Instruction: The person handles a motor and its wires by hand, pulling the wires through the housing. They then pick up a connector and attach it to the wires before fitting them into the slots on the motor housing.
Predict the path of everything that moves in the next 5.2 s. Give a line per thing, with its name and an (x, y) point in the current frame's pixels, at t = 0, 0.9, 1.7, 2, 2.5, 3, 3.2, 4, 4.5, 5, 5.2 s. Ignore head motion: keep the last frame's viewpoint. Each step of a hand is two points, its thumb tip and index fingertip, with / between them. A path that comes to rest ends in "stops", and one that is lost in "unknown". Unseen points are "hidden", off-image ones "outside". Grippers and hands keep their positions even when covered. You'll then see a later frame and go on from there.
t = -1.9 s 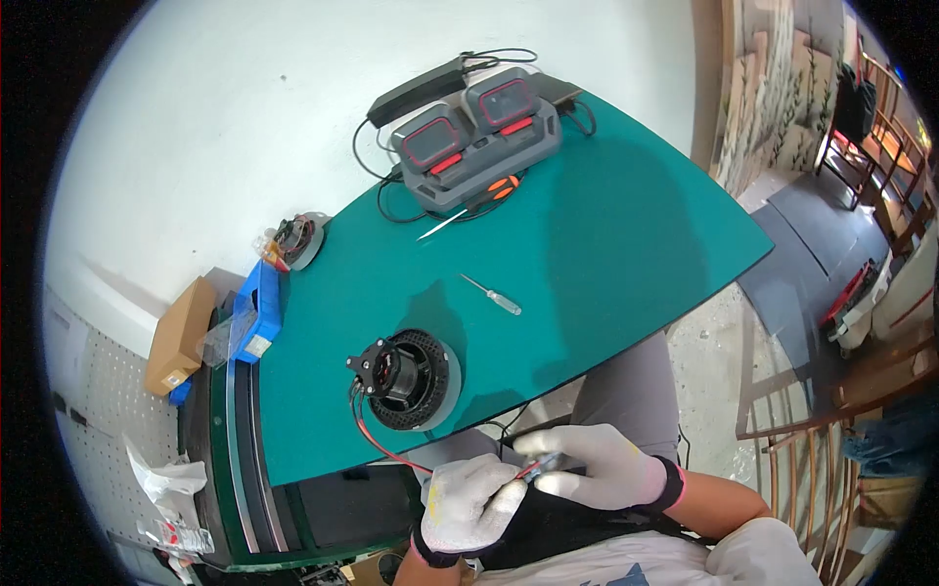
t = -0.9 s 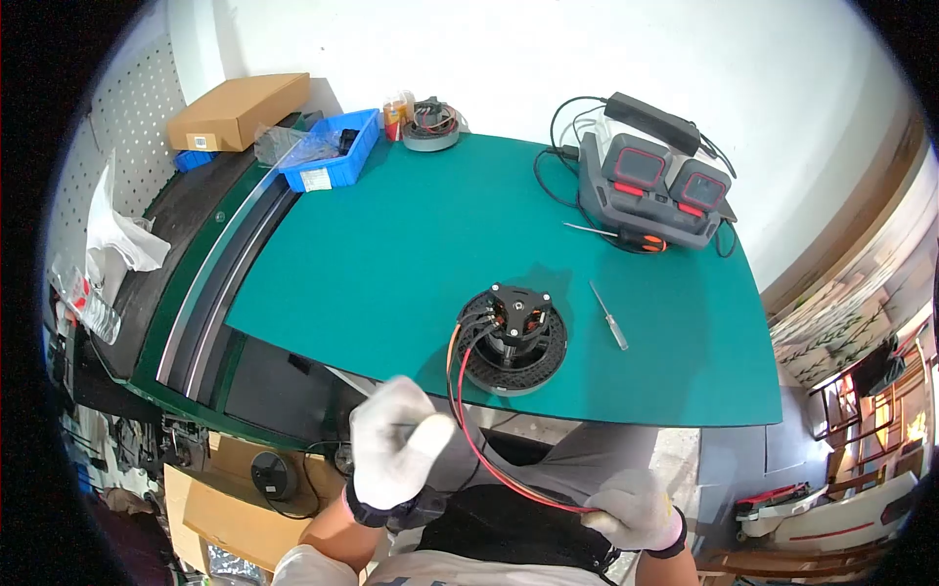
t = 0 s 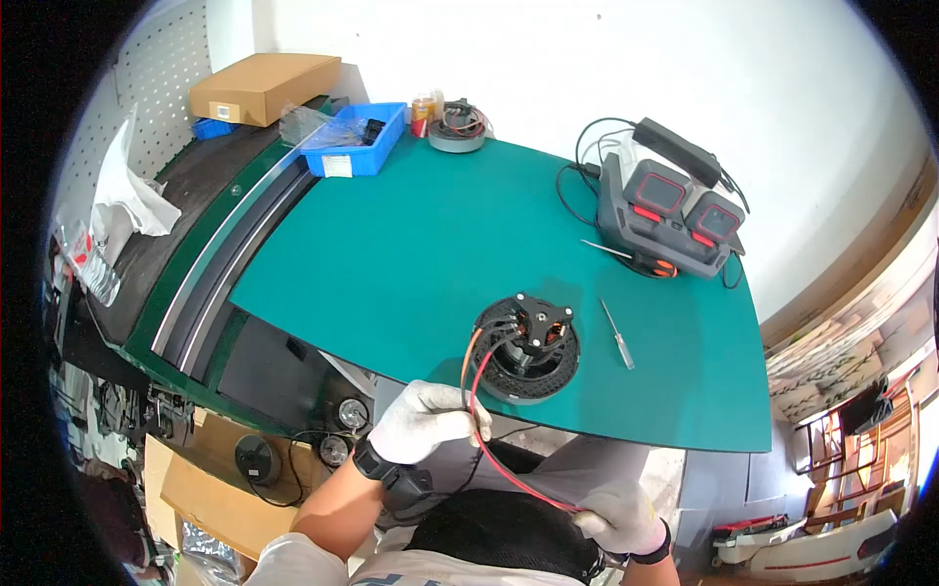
red, orange and black motor wires with connectors: (494, 463) (513, 440) (523, 430) (514, 420) (518, 427) (520, 443) (521, 441) (501, 447) (497, 441) stops
left hand: (469, 428)/(478, 426) (477, 400)/(502, 410) (494, 395)/(518, 377) (497, 397)/(518, 382) (495, 391)/(515, 385) (476, 376)/(495, 371) (475, 380)/(495, 371) (565, 520)/(584, 500) (553, 505)/(565, 495) (551, 496)/(566, 487) (553, 494)/(566, 487)
right hand: (568, 522)/(582, 518) (517, 461)/(521, 450) (525, 439)/(522, 433) (518, 432)/(522, 427) (520, 444)/(528, 435) (564, 503)/(572, 502) (576, 506)/(586, 505) (583, 514)/(605, 518) (595, 521)/(604, 487) (605, 513)/(607, 490) (603, 514)/(604, 491)

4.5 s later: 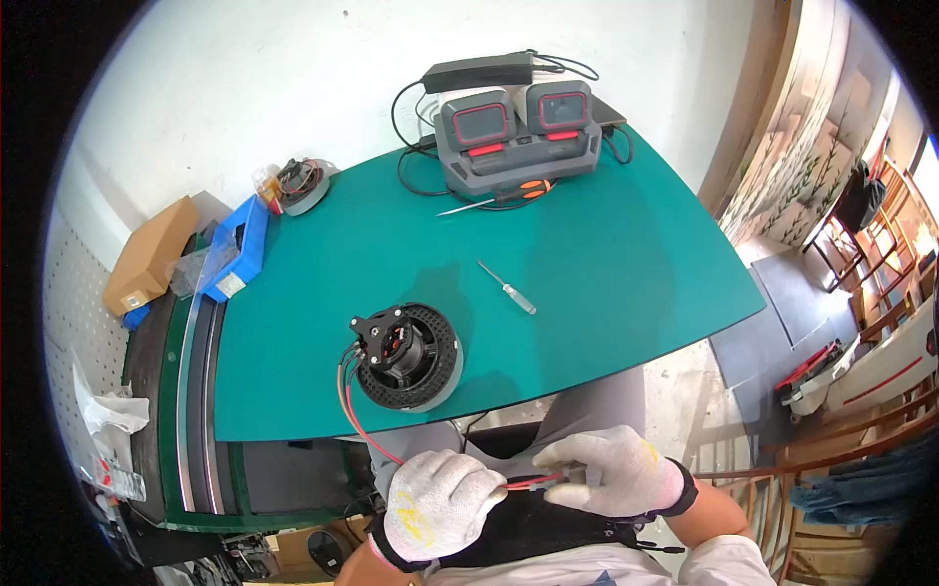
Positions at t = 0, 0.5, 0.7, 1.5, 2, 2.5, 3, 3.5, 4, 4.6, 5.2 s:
red, orange and black motor wires with connectors: (399, 460) (399, 456) (399, 456) (401, 455) (402, 455) (402, 454) (402, 454) (406, 455) (405, 458) (409, 424) (437, 441)
left hand: (497, 495)/(495, 484) (491, 486)/(493, 476) (490, 484)/(493, 476) (494, 480)/(493, 473) (492, 480)/(490, 474) (492, 483)/(491, 474) (492, 483)/(493, 474) (501, 484)/(500, 471) (466, 476)/(468, 456) (378, 432)/(350, 413) (415, 449)/(411, 445)
right hand: (546, 498)/(539, 458) (555, 485)/(546, 460) (554, 486)/(545, 461) (554, 484)/(544, 458) (566, 473)/(540, 461) (574, 467)/(543, 459) (577, 467)/(544, 459) (527, 483)/(522, 455) (524, 461)/(520, 453) (515, 372)/(513, 371) (549, 437)/(549, 454)

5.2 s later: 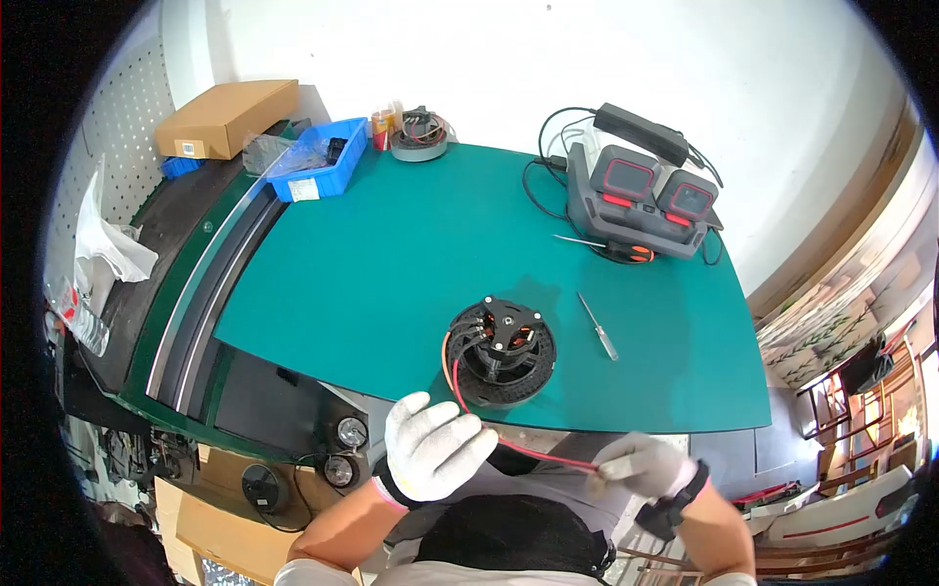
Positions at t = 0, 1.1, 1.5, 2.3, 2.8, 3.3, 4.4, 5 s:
red, orange and black motor wires with connectors: (502, 441) (505, 463) (506, 452) (476, 405) (478, 390) (505, 388) (489, 387) (495, 390)
left hand: (478, 441)/(490, 438) (483, 452)/(497, 450) (483, 456)/(498, 450) (447, 416)/(468, 404) (480, 428)/(490, 389) (516, 435)/(503, 388) (490, 417)/(476, 380) (508, 411)/(489, 388)
right hand: (601, 468)/(588, 483) (592, 501)/(581, 523) (587, 494)/(575, 503) (565, 399)/(565, 408) (578, 359)/(582, 366) (604, 374)/(608, 382) (566, 366)/(565, 356) (568, 361)/(569, 357)

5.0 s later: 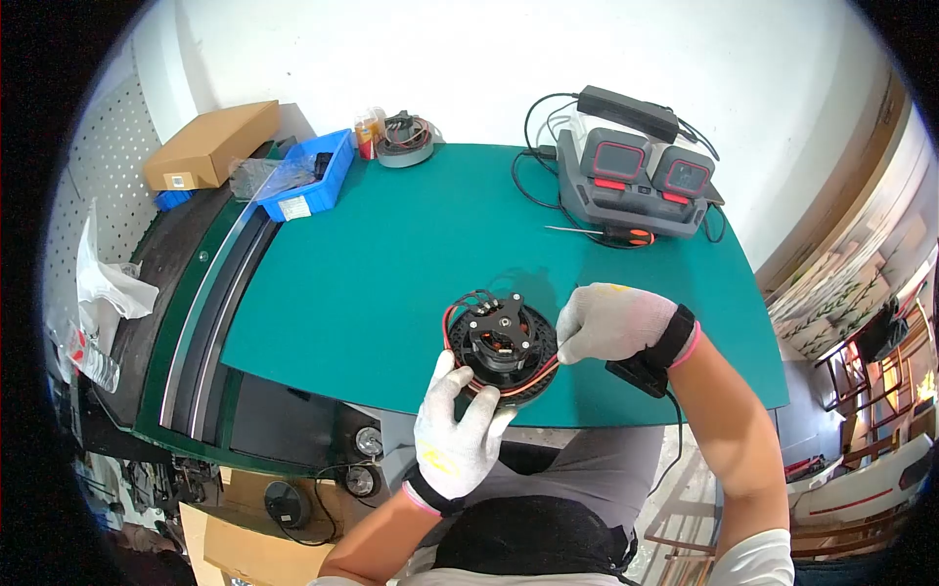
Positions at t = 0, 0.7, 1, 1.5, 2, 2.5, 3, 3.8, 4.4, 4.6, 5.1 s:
black round motor with grey base: (502, 349) (516, 344) (512, 344) (519, 346) (523, 350) (514, 353) (491, 354) (510, 350) (517, 350) stops
left hand: (512, 413)/(489, 392) (493, 414)/(481, 386) (497, 415)/(481, 388) (491, 413)/(487, 383) (513, 425)/(487, 381) (520, 421)/(487, 385) (530, 420)/(503, 401) (526, 418)/(503, 399) (527, 417)/(504, 396) (530, 421)/(505, 397) (525, 415)/(506, 401)
right hand: (569, 357)/(571, 353) (549, 370)/(533, 291) (515, 383)/(492, 287) (509, 384)/(529, 295) (503, 381)/(547, 306) (575, 372)/(579, 324) (612, 380)/(599, 376) (612, 393)/(604, 363) (601, 401)/(606, 363) stops

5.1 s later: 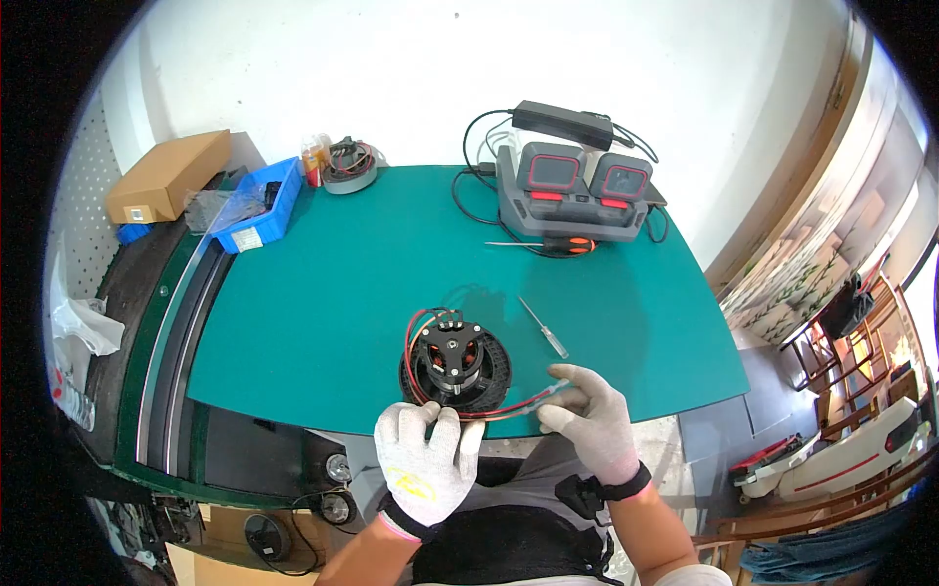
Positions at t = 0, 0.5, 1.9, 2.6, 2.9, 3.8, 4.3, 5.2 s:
red, orange and black motor wires with connectors: (442, 412) (443, 411) (438, 404) (434, 401) (431, 400) (421, 387) stops
left hand: (474, 427)/(452, 415) (477, 426)/(453, 416) (448, 428)/(422, 399) (497, 440)/(477, 404) (492, 435)/(472, 401) (466, 419)/(455, 405) (469, 407)/(457, 406) (459, 404)/(452, 411)
right hand: (543, 411)/(550, 371) (546, 401)/(560, 362) (495, 377)/(512, 351) (491, 381)/(514, 363) (514, 369)/(512, 367) (505, 372)/(507, 369) (499, 386)/(511, 367) (503, 384)/(511, 370)

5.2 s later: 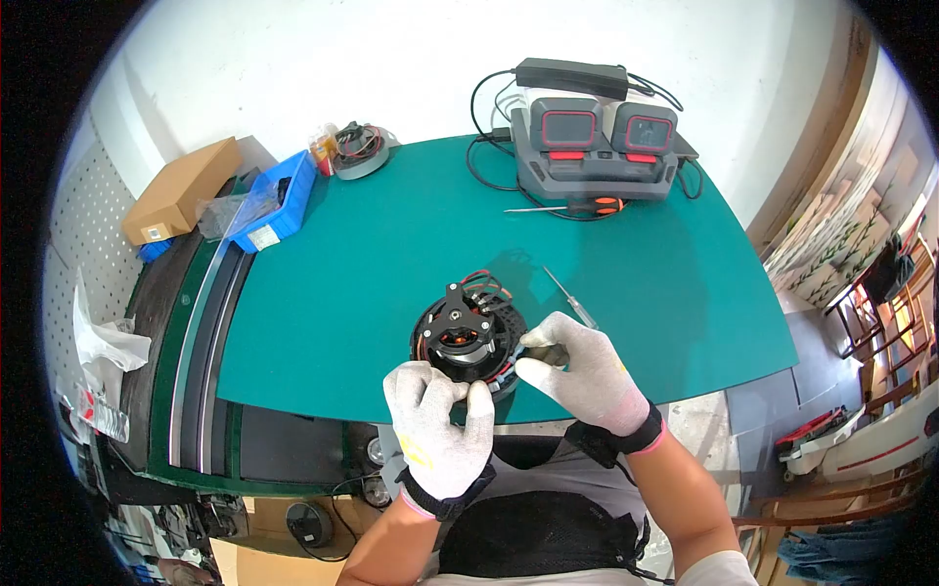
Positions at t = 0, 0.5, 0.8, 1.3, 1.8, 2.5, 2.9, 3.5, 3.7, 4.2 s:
black round motor with grey base: (465, 337) (467, 340) (467, 336) (467, 337) (467, 337) (468, 334) (467, 339) (467, 338) (468, 340) (482, 347)
red, orange and black motor wires with connectors: (431, 366) (432, 368) (430, 367) (433, 368) (432, 368) (431, 364) (434, 376) (436, 376) (440, 377) (453, 390)
left hand: (473, 390)/(463, 398) (482, 390)/(463, 401) (483, 388)/(459, 397) (485, 387)/(460, 394) (483, 386)/(458, 393) (483, 380)/(460, 393) (469, 411)/(443, 388) (487, 417)/(451, 389) (493, 421)/(448, 387) (502, 425)/(431, 361)
right hand: (522, 365)/(530, 349) (523, 365)/(535, 355) (524, 364)/(534, 354) (518, 361)/(532, 353) (516, 362)/(532, 353) (500, 388)/(531, 357) (496, 385)/(529, 354) (509, 383)/(533, 349) (512, 396)/(531, 356) (504, 443)/(511, 396)

